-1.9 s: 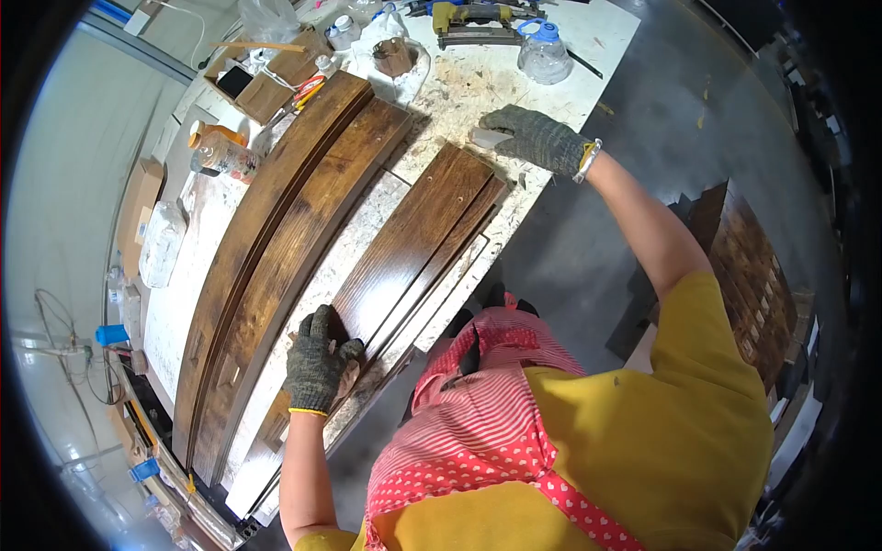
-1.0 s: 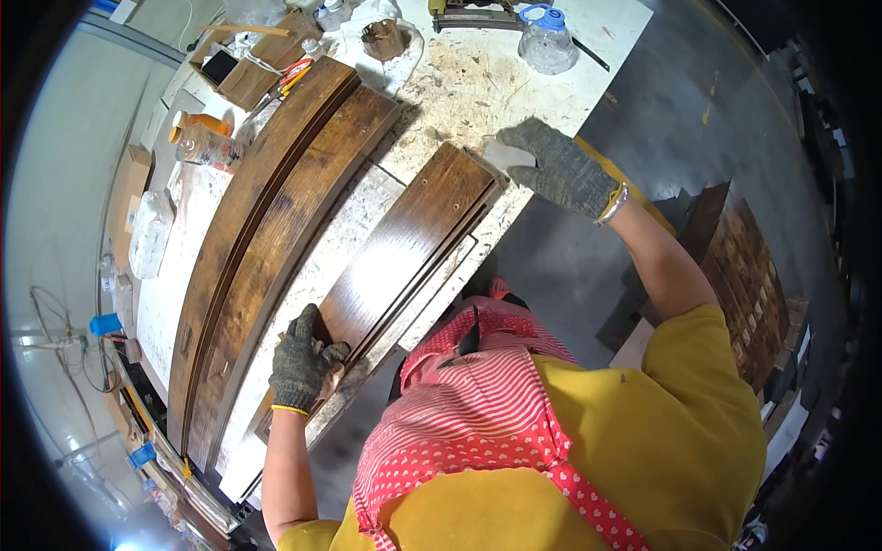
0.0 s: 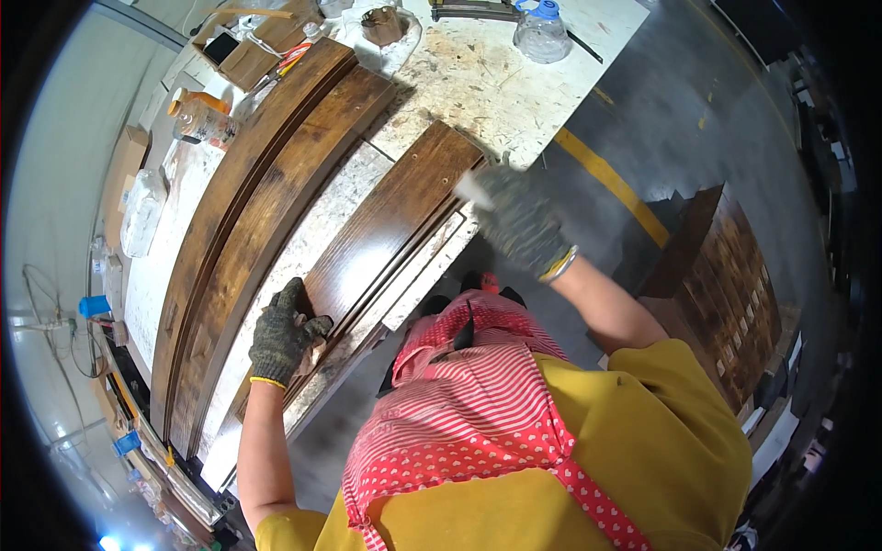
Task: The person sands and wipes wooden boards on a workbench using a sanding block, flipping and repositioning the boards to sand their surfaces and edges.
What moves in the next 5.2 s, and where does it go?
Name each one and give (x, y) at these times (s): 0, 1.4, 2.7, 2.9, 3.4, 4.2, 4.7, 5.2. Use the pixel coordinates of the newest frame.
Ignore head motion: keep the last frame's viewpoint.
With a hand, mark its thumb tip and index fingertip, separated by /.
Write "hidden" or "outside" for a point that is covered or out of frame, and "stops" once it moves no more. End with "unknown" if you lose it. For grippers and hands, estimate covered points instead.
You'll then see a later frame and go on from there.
small pale sanding block: (473, 189) (476, 91) (377, 13) (396, 19) (391, 20) (402, 12) (413, 31) (498, 121)
stained white rag: (310, 354) hidden (314, 71) (321, 79) (342, 76) hidden hidden hidden
thin metal scraper blade: hidden hidden (344, 20) (347, 23) (355, 16) (362, 13) (363, 17) (363, 21)
left hand: (324, 324)/(297, 283) (297, 46)/(286, 53) (321, 41)/(327, 40) (326, 49)/(330, 49) (339, 38)/(343, 45) (356, 16)/(341, 26) (367, 30)/(351, 34) (293, 236)/(288, 232)
right hand: (477, 209)/(480, 171) (494, 89)/(471, 84) (378, 20)/(383, 8) (392, 14)/(392, 23) (393, 10)/(390, 11) (394, 2)/(392, 15) (427, 25)/(417, 35) (512, 137)/(496, 109)

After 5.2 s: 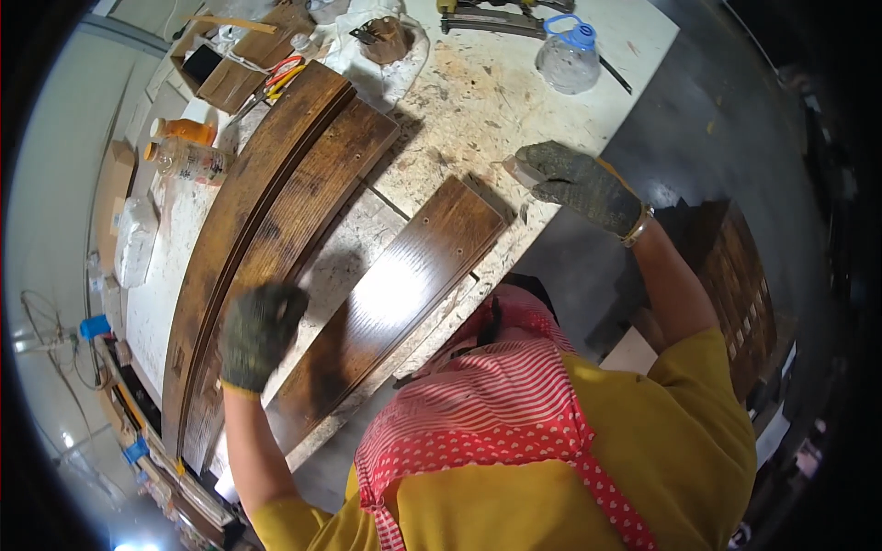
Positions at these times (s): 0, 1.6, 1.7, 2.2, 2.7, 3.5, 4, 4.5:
small pale sanding block: (522, 171) (449, 311) (448, 314) (380, 372) (379, 358) (329, 413) (327, 414) (322, 426)
stained white rag: hidden (284, 435) (281, 437) (255, 468) (255, 467) (230, 482) stops
left hand: (299, 303)/(293, 296) (282, 408)/(270, 397) (278, 410)/(265, 398) (245, 445)/(236, 435) (245, 444)/(235, 432) (230, 461)/(219, 445) (232, 463)/(225, 452) (232, 462)/(224, 452)
right hand: (536, 193)/(520, 156) (470, 309)/(471, 272) (464, 317)/(465, 279) (386, 382)/(384, 354) (385, 367)/(380, 351) (331, 423)/(330, 407) (330, 421)/(327, 408) (330, 428)/(321, 414)

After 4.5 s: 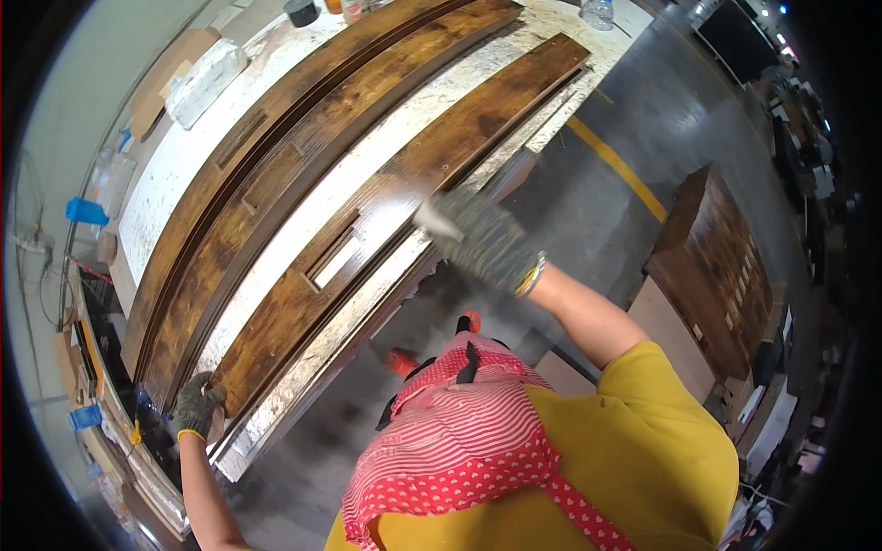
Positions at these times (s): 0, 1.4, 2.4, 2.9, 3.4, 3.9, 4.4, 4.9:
small pale sanding block: (434, 220) (348, 301) (406, 234) (368, 271) (344, 303) (336, 314) (288, 351) (282, 364)
stained white rag: (216, 424) (224, 418) (209, 443) (211, 441) (194, 457) (199, 459) (197, 456) (192, 454)
left hand: (219, 392)/(209, 378) (226, 386)/(214, 368) (211, 419)/(198, 395) (211, 418)/(197, 395) (197, 436)/(183, 412) (200, 437)/(187, 414) (199, 434)/(190, 414) (194, 433)/(183, 411)
right hand: (445, 224)/(446, 187) (359, 312)/(356, 283) (400, 248)/(413, 228) (364, 291)/(370, 260) (341, 319)/(347, 294) (328, 335)/(334, 307) (298, 372)/(283, 349) (285, 385)/(285, 362)

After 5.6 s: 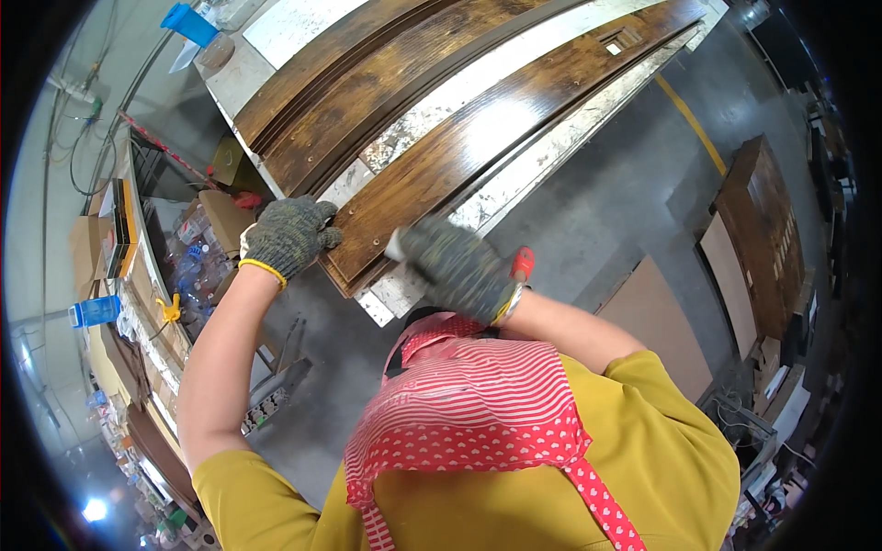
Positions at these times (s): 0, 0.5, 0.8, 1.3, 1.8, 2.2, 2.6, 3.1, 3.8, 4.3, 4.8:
small pale sanding block: (397, 245) (342, 311) (351, 280) (397, 238) (493, 161) (550, 121) (561, 53) (334, 276) (307, 231) (351, 196) (367, 162)
stained white rag: (248, 241) (250, 234) (251, 235) (248, 236) (245, 237) (242, 240) (381, 290) (390, 345) (373, 322) (360, 323) (310, 279)
left hand: (334, 237)/(325, 216) (337, 232)/(325, 216) (340, 232)/(328, 215) (335, 236)/(320, 221) (331, 238)/(323, 215) (332, 244)/(318, 219) (381, 262)/(367, 232) (424, 261)/(393, 244) (416, 256)/(399, 239) (417, 260)/(403, 243) (399, 236)/(383, 235)
right hand: (419, 262)/(408, 232) (368, 326)/(354, 301) (373, 297)/(357, 277) (420, 259)/(406, 232) (495, 183)/(499, 159) (549, 139)/(556, 118) (571, 67)/(562, 49) (341, 258)/(332, 270) (320, 232)/(312, 224) (365, 196)/(358, 185) (383, 172)/(380, 157)

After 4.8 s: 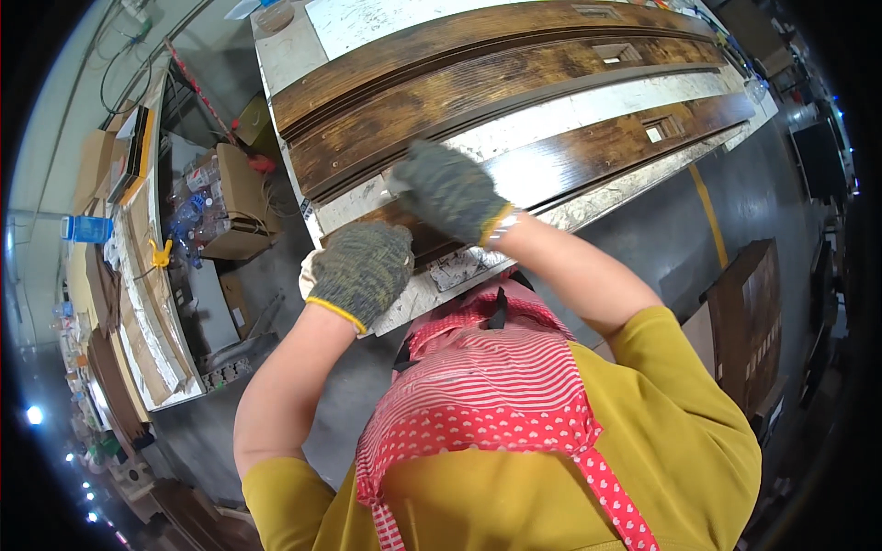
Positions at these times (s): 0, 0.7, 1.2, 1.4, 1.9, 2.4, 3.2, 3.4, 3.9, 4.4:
small pale sanding block: (397, 180) (388, 188) (381, 190) (378, 190) (371, 191) (412, 189) (447, 151) (463, 169) (486, 160) (568, 116)
stained white rag: (310, 274) (314, 297) (313, 290) (304, 295) (322, 320) (417, 281) (431, 288) (440, 279) (428, 284) (435, 279)
left hand: (405, 260)/(390, 253) (404, 278)/(391, 261) (401, 277)/(396, 248) (397, 281)/(390, 254) (409, 279)/(393, 258) (411, 270)/(384, 256) (416, 248)/(396, 240) (427, 238)/(411, 238) (415, 238)/(390, 236) (427, 235)/(408, 231)
right hand: (408, 195)/(410, 179) (388, 211)/(400, 188) (495, 168)/(497, 163) (504, 168)/(507, 164) (385, 186)/(364, 183) (419, 172)/(394, 188) (464, 147)/(441, 147) (478, 157)/(463, 160) (496, 144)/(485, 150) (577, 114)/(559, 112)

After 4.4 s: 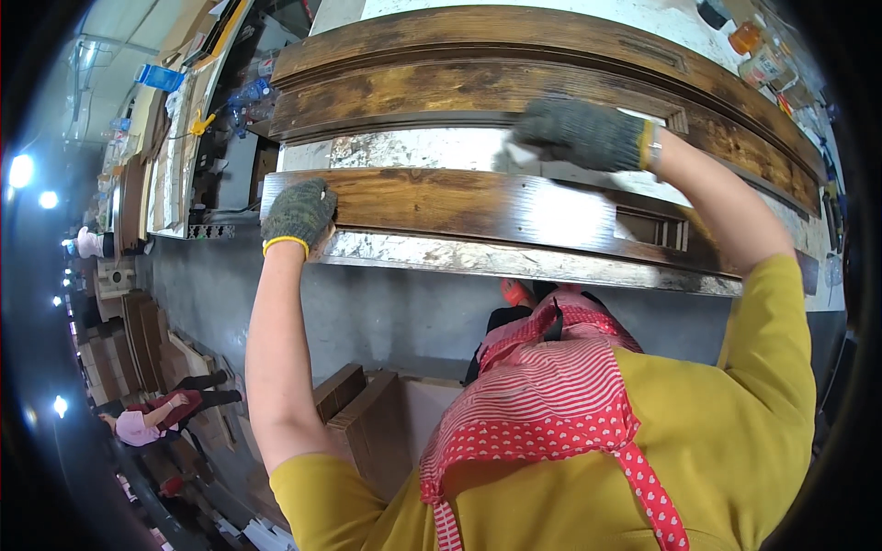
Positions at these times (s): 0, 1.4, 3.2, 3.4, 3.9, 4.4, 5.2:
small pale sanding block: (520, 152) (604, 181) (721, 211) (740, 226) (746, 226) (803, 245) (798, 244)
stained white rag: (322, 242) (417, 247) (641, 278) (670, 298) (659, 291) (664, 300) (739, 302)
left hand: (331, 206)/(325, 196) (425, 209)/(417, 200) (649, 241)/(630, 240) (684, 246)/(668, 243) (666, 252)/(652, 244) (677, 246)/(661, 245) (748, 260)/(738, 255)
right hand: (530, 154)/(512, 142) (622, 180)/(609, 174) (733, 220)/(726, 211) (746, 225)/(741, 219) (749, 226)/(746, 219) (806, 246)/(800, 233) (801, 245)/(798, 240)

